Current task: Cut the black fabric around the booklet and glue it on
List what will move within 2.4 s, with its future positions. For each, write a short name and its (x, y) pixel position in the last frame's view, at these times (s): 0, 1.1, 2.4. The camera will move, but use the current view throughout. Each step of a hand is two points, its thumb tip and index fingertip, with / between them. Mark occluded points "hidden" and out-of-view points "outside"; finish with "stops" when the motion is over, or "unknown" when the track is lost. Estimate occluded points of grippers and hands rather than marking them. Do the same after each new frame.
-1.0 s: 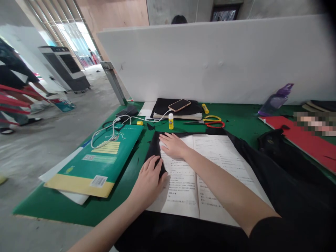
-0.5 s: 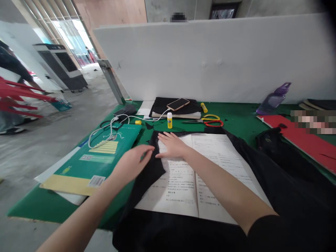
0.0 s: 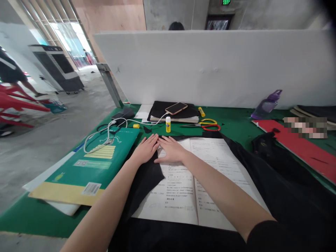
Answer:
scissors with red and yellow handles: (204, 125) (200, 124) (204, 144)
large black fabric sheet: (202, 238) (146, 183) (198, 240)
right hand: (155, 162)/(155, 139) (211, 126)/(204, 121) (203, 152)/(201, 150)

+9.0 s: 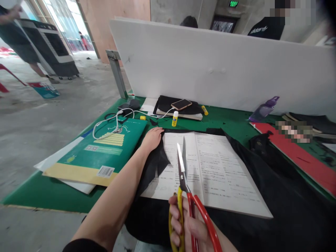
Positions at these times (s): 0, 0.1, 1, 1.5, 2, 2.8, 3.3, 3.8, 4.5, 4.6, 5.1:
scissors with red and yellow handles: (185, 193) (181, 198) (160, 200) (157, 196) (156, 191) (157, 190) (159, 194) (158, 202) (239, 176) (236, 174) (228, 164)
large black fabric sheet: (239, 228) (239, 228) (216, 224) (215, 223) (218, 221) (214, 223) (213, 224) (213, 224) (206, 222) stops
right hand: (189, 221)/(173, 203) (180, 225)/(169, 210) (154, 204)/(149, 225) (150, 194)/(147, 211) (150, 185)/(146, 204) (151, 179)/(151, 199) (149, 187)/(154, 211) (146, 244)/(148, 219) (222, 182)/(223, 172) (227, 180)/(228, 167) (221, 171)/(228, 163)

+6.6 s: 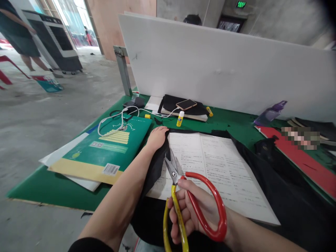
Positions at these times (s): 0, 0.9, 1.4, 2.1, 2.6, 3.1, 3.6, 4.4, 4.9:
scissors with red and yellow handles: (180, 185) (169, 184) (166, 179) (165, 177) (164, 180) (171, 184) (209, 145) (225, 130) (212, 136)
large black fabric sheet: (231, 244) (208, 240) (205, 235) (205, 233) (205, 236) (205, 238) (209, 226) stops
right hand: (178, 178)/(168, 208) (164, 169)/(159, 194) (163, 163)/(158, 187) (162, 162)/(159, 180) (159, 164)/(158, 183) (165, 169)/(165, 185) (204, 137)/(204, 146) (227, 134)/(228, 132) (210, 142)/(211, 138)

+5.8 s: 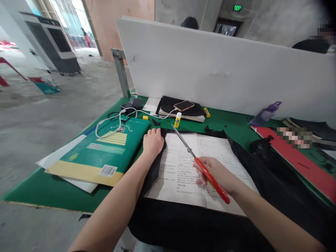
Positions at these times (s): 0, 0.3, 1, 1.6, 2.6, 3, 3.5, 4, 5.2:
scissors with red and yellow handles: (199, 163) (204, 163) (208, 158) (209, 158) (186, 166) (178, 165) (175, 165) (175, 162) (178, 162)
large black fabric sheet: (207, 225) (209, 226) (208, 226) (209, 227) (206, 229) (204, 230) (202, 230) hidden hidden
left hand: (162, 136)/(161, 130) (165, 141)/(162, 136) (163, 134)/(164, 133) (168, 136)/(164, 141) (166, 132)/(165, 134) unknown
right hand: (191, 165)/(197, 171) (197, 165)/(201, 171) (203, 161)/(205, 167) (204, 160)/(204, 167) (183, 169)/(194, 174) (177, 166)/(186, 173) (173, 165)/(182, 173) (172, 162)/(179, 175) (175, 163)/(182, 176)

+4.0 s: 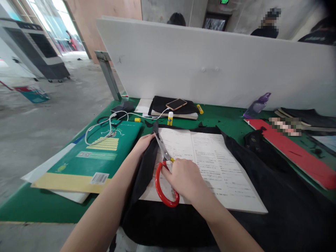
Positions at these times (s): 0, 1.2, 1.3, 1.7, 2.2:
scissors with red and yellow handles: (166, 163) (170, 163) (171, 163) (180, 157) (188, 147)
right hand: (163, 163)/(172, 175) (166, 164)/(175, 176) (168, 164)/(175, 177) (178, 158)/(186, 170) (188, 156)/(190, 150)

